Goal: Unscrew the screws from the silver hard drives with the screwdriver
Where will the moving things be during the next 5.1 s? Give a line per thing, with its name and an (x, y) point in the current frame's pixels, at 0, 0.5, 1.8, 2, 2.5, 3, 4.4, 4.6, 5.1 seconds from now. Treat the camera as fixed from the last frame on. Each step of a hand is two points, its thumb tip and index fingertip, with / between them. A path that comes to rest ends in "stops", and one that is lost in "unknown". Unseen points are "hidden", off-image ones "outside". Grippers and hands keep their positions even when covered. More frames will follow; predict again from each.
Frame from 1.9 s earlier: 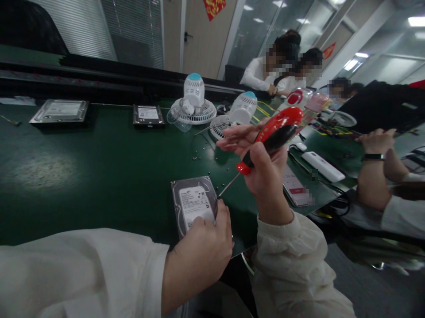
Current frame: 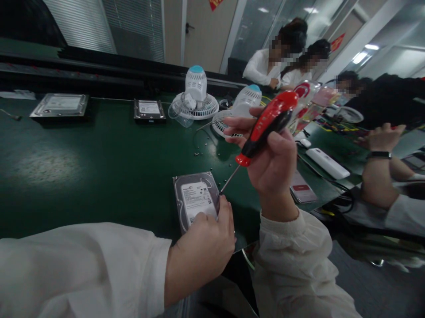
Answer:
right hand: (274, 130)/(256, 113) (278, 128)/(254, 112) (285, 122)/(259, 116) (291, 125)/(255, 109) (289, 128)/(256, 113) (282, 127)/(257, 116) (277, 127)/(255, 107) (270, 125)/(256, 121) (271, 125)/(260, 117)

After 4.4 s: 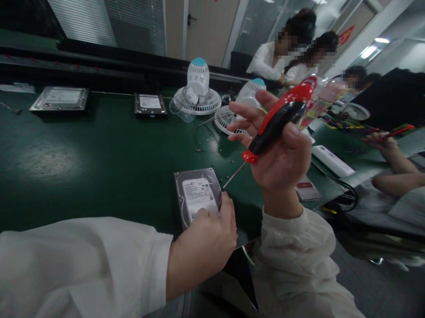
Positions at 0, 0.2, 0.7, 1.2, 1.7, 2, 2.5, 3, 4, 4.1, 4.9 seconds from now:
red and black screwdriver: (266, 135) (270, 137) (270, 138) (266, 134) (264, 135) (273, 139) (274, 139) (265, 135) (267, 137) (272, 140) (271, 139)
right hand: (285, 119)/(261, 99) (277, 118)/(262, 114) (278, 118)/(266, 109) (292, 114)/(262, 109) (266, 124)/(269, 112) (263, 127)/(268, 119) (278, 121)/(269, 114) (272, 122)/(263, 108) (280, 121)/(267, 110) (278, 122)/(269, 113) (309, 123)/(271, 102)

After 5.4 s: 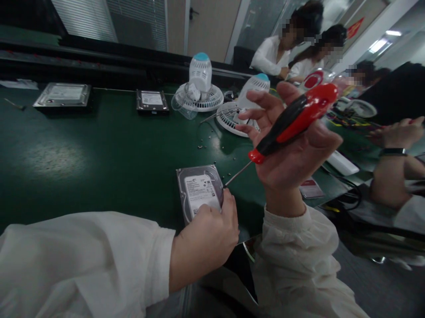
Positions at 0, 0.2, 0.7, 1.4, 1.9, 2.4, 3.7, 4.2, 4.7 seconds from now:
red and black screwdriver: (277, 135) (276, 135) (273, 133) (269, 129) (268, 131) (274, 134) stops
right hand: (313, 117)/(284, 93) (286, 113)/(276, 107) (261, 131)/(288, 87) (268, 138)/(293, 67) (267, 116)/(269, 89) (279, 118)/(271, 102) (281, 129)/(270, 101) (282, 149)/(269, 105) (281, 127)/(276, 97)

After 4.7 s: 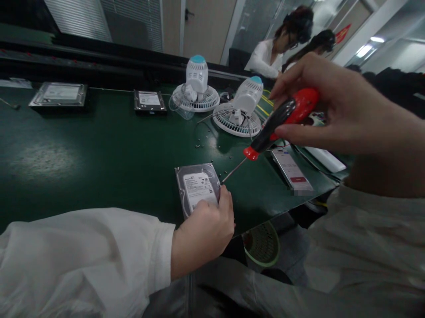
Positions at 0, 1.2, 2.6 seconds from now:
right hand: (271, 127)/(268, 100) (274, 127)/(270, 110) (272, 120)/(265, 109)

